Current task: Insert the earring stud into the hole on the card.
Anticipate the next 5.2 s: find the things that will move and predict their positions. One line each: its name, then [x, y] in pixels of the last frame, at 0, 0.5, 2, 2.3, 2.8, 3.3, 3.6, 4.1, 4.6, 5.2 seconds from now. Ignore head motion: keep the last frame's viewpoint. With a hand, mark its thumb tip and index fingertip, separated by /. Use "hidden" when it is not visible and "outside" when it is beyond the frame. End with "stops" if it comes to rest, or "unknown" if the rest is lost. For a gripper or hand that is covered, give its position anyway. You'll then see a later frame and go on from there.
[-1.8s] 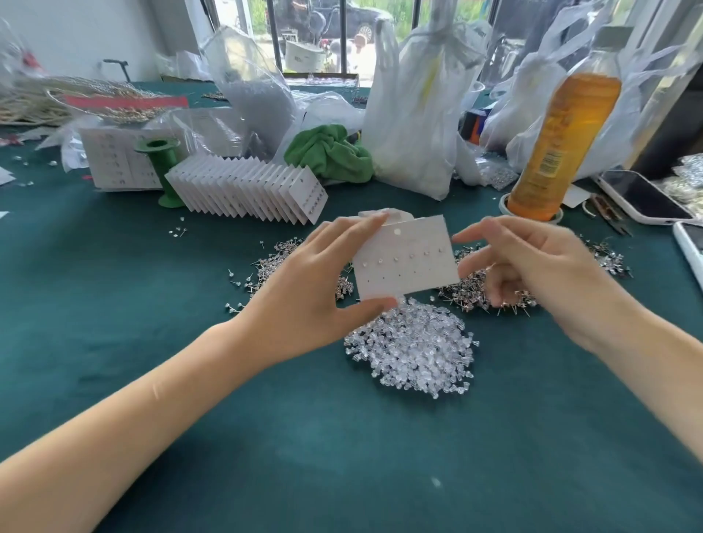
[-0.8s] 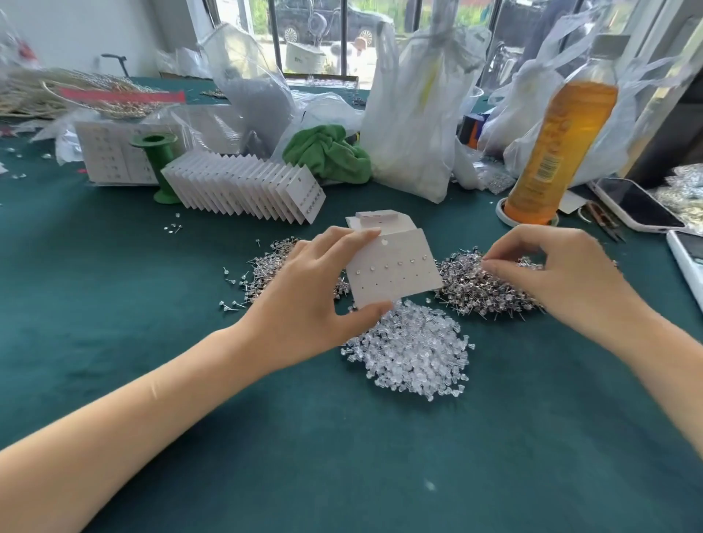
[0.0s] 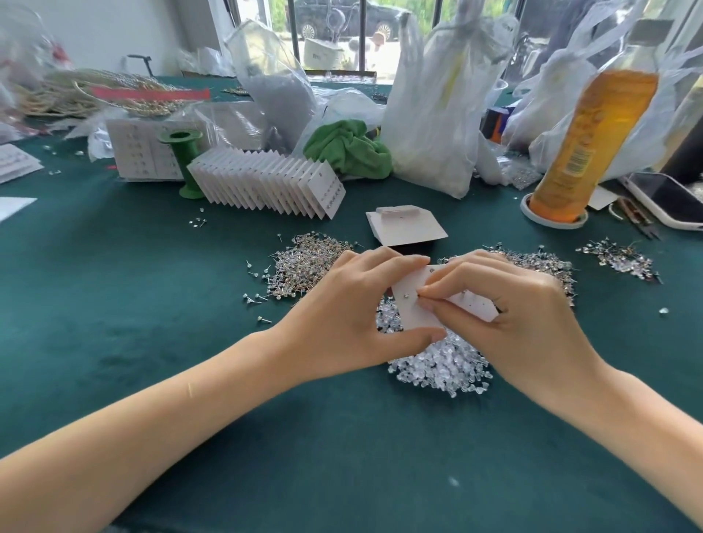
white earring display card: [442, 297] [437, 298] [435, 290] [437, 293] [439, 298] [440, 296] [441, 289] [423, 256] [447, 266] [457, 266]
silver earring stud: [418, 297] [414, 302] [402, 300] [404, 305] [412, 310] [411, 306] [406, 299] [393, 272] [411, 293] hidden
silver earring stud: hidden hidden [490, 264] [476, 261] [426, 297] [428, 303] [425, 297] [409, 265] [424, 289] hidden
left hand: [445, 334]/[430, 261] [437, 333]/[429, 262] [435, 324]/[423, 256] [440, 329]/[426, 259] [449, 334]/[435, 265] [445, 331]/[433, 260] [446, 324]/[428, 253] [430, 288]/[399, 223] [439, 303]/[420, 231] [437, 307]/[424, 231]
right hand: [421, 302]/[427, 300] [420, 307]/[427, 307] [490, 267]/[486, 264] [475, 265]/[476, 255] [425, 305]/[424, 294] [422, 313]/[418, 298] [450, 268]/[442, 250] [424, 314]/[432, 329] [421, 301]/[422, 274] [431, 304]/[422, 273]

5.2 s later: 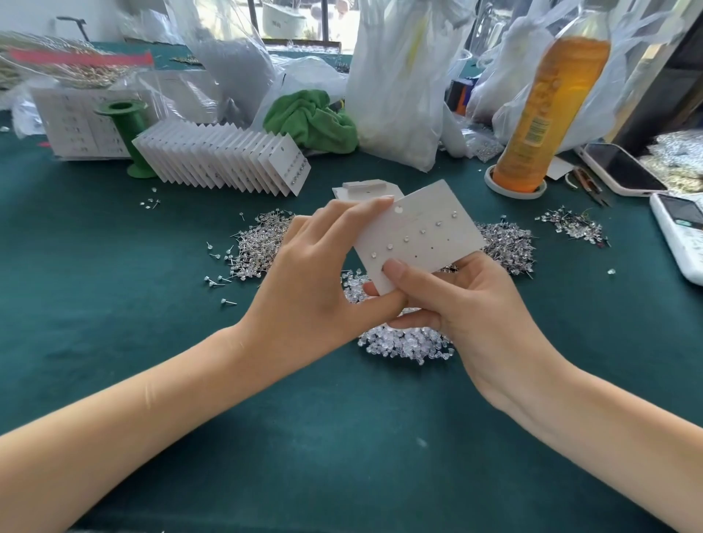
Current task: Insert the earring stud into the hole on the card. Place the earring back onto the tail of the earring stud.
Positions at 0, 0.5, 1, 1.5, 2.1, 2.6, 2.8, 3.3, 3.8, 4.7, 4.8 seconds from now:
white earring display card: [420, 235] [442, 208] [438, 246] [449, 215] [447, 216] [445, 216] [447, 216] [445, 219] [443, 219] [389, 354] [387, 359]
clear plastic earring back: hidden hidden hidden hidden hidden [350, 276] [347, 274] [344, 274] [341, 260] [374, 295] [373, 298]
left hand: [401, 276]/[387, 202] [415, 293]/[372, 165] [359, 273]/[364, 272] [355, 278]/[362, 274] [351, 284]/[357, 278] [343, 276]/[350, 273] [340, 275]/[347, 271] [342, 275]/[345, 273] [337, 260]/[340, 258] [374, 299]/[388, 272] [377, 304]/[391, 276]
right hand: [394, 273]/[386, 244] [403, 250]/[419, 211] [416, 258]/[417, 242] [419, 248]/[430, 217] [414, 254]/[423, 221] [417, 256]/[420, 222] [415, 255]/[425, 219] [414, 256]/[422, 225] [411, 259]/[422, 224] [410, 295]/[390, 310] [408, 300]/[387, 316]

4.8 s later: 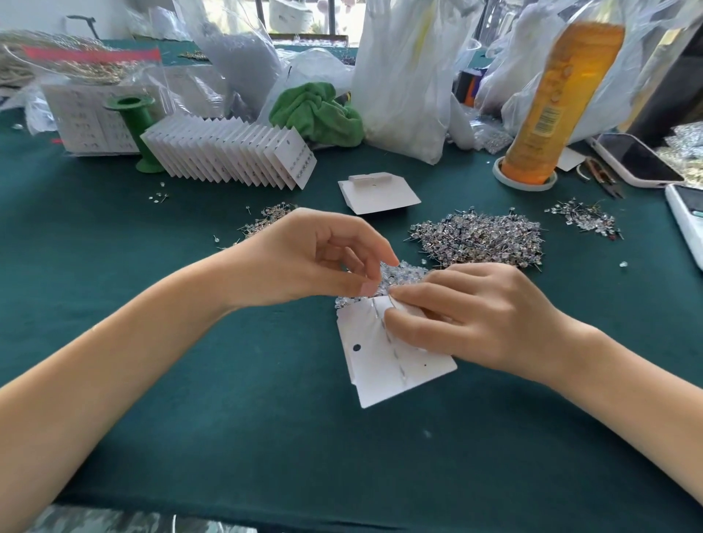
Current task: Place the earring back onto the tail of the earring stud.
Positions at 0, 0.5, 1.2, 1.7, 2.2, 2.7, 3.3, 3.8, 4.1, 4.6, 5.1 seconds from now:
white earring display card: [392, 351] [382, 362] [375, 369] [375, 367] [377, 366] [376, 368] [378, 337] [378, 329] [380, 334] [383, 343] [387, 345]
clear plastic earring back: [378, 289] [379, 298] [372, 305] [371, 304] [373, 302] [374, 306] [382, 277] [387, 271] [386, 275] [388, 281] [389, 284]
left hand: [382, 295]/[396, 267] [377, 302]/[398, 278] [366, 308]/[392, 288] [364, 306]/[395, 285] [370, 305]/[396, 283] [384, 300]/[398, 294] [381, 279]/[391, 256] [387, 273]/[393, 254] [387, 278]/[391, 260] [387, 284]/[393, 267] [390, 291]/[398, 274]
right hand: [413, 292]/[392, 308] [403, 296]/[384, 316] [396, 306]/[378, 325] [396, 306]/[378, 321] [396, 303]/[381, 322] [396, 307]/[380, 325] [403, 280]/[382, 296] [399, 275]/[383, 290] [398, 276]/[385, 293] [402, 276]/[385, 298] [406, 274]/[386, 299]

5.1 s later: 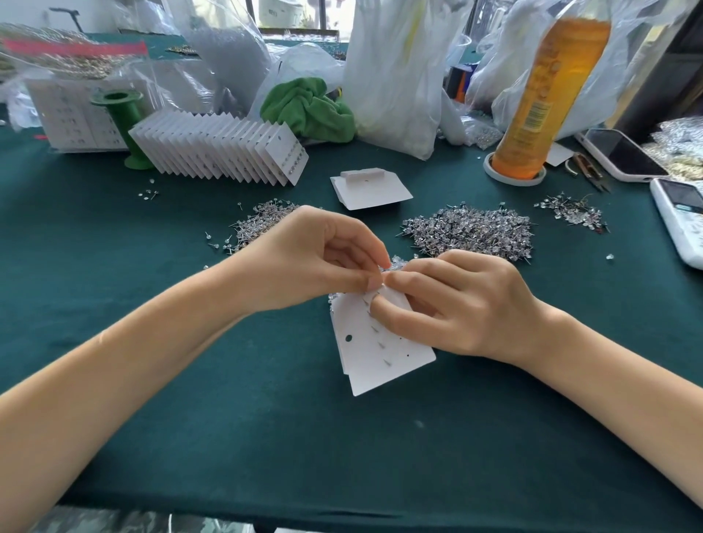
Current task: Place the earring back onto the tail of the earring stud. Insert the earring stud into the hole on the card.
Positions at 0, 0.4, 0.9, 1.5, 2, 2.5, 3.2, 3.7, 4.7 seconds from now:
white earring display card: [380, 339] [382, 324] [380, 326] [403, 253] [426, 213] [432, 209] [456, 184] [446, 187] [378, 302]
silver earring stud: hidden hidden hidden hidden [407, 241] [414, 235] [426, 221] [418, 235] hidden
clear plastic earring back: hidden hidden hidden hidden hidden hidden [360, 256] [362, 234] [392, 259]
left hand: [382, 285]/[390, 268] [380, 277]/[386, 256] [385, 273]/[389, 257] [376, 204]/[378, 198] [374, 220]/[384, 249] [361, 217]/[372, 232] [360, 253]/[361, 256] [359, 234]/[362, 235] [389, 253]/[395, 259]
right hand: [398, 268]/[379, 293] [397, 264]/[382, 284] [396, 264]/[381, 286] [395, 252]/[391, 252] [414, 239]/[399, 233] [425, 225]/[407, 230] [441, 206]/[436, 199] [425, 222]/[432, 211] [412, 262]/[410, 280]

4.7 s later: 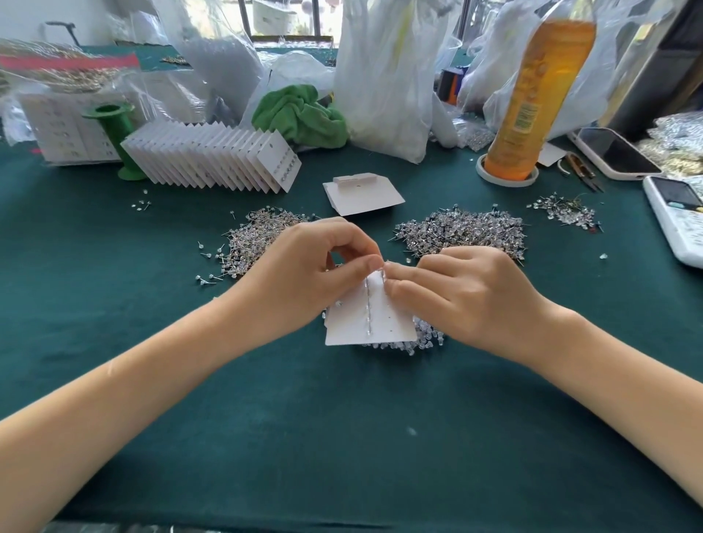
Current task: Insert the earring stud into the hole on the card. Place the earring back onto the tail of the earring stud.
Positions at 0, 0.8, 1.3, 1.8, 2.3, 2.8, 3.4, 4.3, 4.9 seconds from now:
white earring display card: [370, 309] [369, 313] [371, 307] [370, 312] [372, 318] [371, 320] [375, 317] [387, 244] [362, 240]
silver earring stud: hidden hidden hidden hidden hidden hidden hidden [347, 262] [328, 256]
silver earring stud: hidden hidden hidden hidden hidden hidden hidden [363, 259] [343, 254]
clear plastic earring back: [382, 265] [383, 272] [384, 266] [384, 271] [386, 278] [387, 282] [390, 280] hidden hidden
left hand: [379, 260]/[385, 265] [381, 273]/[385, 276] [380, 265]/[384, 269] [382, 272]/[384, 275] [384, 278]/[387, 279] [386, 281]/[387, 283] [388, 281]/[392, 281] [397, 283]/[378, 200] [376, 272]/[349, 191]
right hand: [403, 267]/[401, 286] [399, 270]/[400, 289] [401, 263]/[404, 282] [399, 268]/[404, 289] [398, 272]/[403, 292] [396, 275]/[394, 289] [398, 270]/[396, 288] [412, 229]/[412, 228] [435, 255]/[437, 248]

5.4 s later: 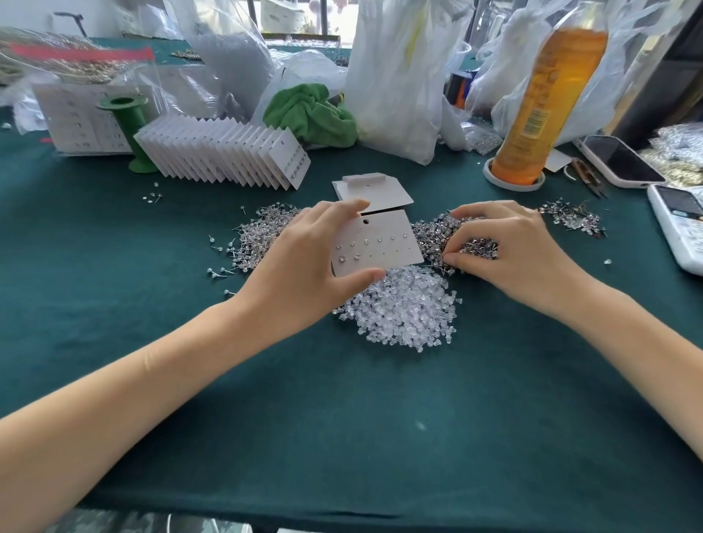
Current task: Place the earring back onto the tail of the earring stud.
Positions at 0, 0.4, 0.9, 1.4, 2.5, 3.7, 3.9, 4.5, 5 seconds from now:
white earring display card: [376, 243] [377, 244] [378, 247] [388, 258] [397, 275] [400, 268] [395, 263] [389, 256] [389, 258]
silver earring stud: [341, 259] [342, 260] [344, 263] [353, 272] [367, 284] [363, 277] [359, 275] [353, 268] [354, 270]
silver earring stud: [356, 257] [358, 258] [358, 261] [368, 271] [383, 283] [379, 276] [375, 273] [369, 267] [369, 269]
silver earring stud: hidden hidden hidden [441, 235] [400, 273] [396, 275] [391, 272] [385, 266] [386, 268]
left hand: [386, 274]/[367, 199] [389, 275]/[370, 201] [389, 277]/[373, 202] [397, 290]/[386, 212] [413, 305]/[403, 220] [412, 299]/[398, 213] [405, 295]/[394, 212] [399, 286]/[384, 204] [398, 288]/[385, 207]
right hand: [443, 260]/[445, 256] [450, 255]/[449, 250] [445, 282]/[454, 278] [445, 243]/[448, 237] [410, 281]/[405, 273] [461, 203]/[445, 228] [459, 239]/[460, 253] [440, 273]/[451, 269] [447, 259]/[454, 263]

